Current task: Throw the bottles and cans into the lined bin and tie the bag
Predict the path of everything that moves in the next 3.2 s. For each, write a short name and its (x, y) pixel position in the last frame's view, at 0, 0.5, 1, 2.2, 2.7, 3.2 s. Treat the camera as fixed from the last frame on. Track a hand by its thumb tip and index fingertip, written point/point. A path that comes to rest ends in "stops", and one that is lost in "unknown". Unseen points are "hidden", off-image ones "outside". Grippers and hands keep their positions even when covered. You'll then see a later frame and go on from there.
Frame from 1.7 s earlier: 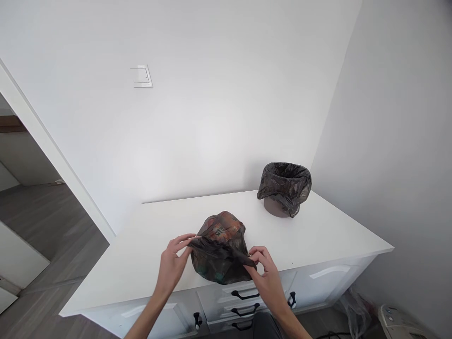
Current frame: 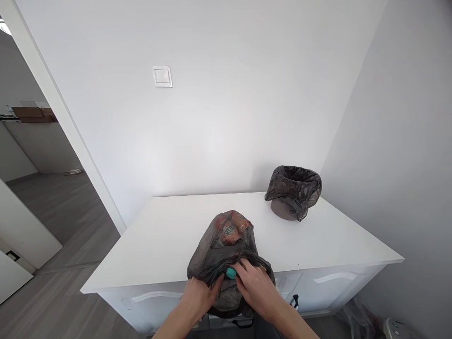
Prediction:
dark plastic bag of bottles and cans: (227, 254) (223, 253) (223, 254) (209, 245) (209, 245) (208, 260)
clear plastic bottle with teal cap: hidden hidden (136, 225) (149, 218) stops
clear plastic bottle with teal cap: hidden hidden (232, 266) (215, 263) (133, 266) (118, 241)
left hand: (217, 281)/(223, 277) (185, 260)/(184, 268) (114, 223)/(108, 219) (184, 265)/(186, 241) (148, 271)/(142, 247) (137, 238)/(120, 237)
right hand: (242, 278)/(227, 267) (242, 277)/(229, 268) (240, 272)/(225, 261) (229, 266)/(226, 246) (210, 293)/(203, 269) (221, 301)/(212, 289)

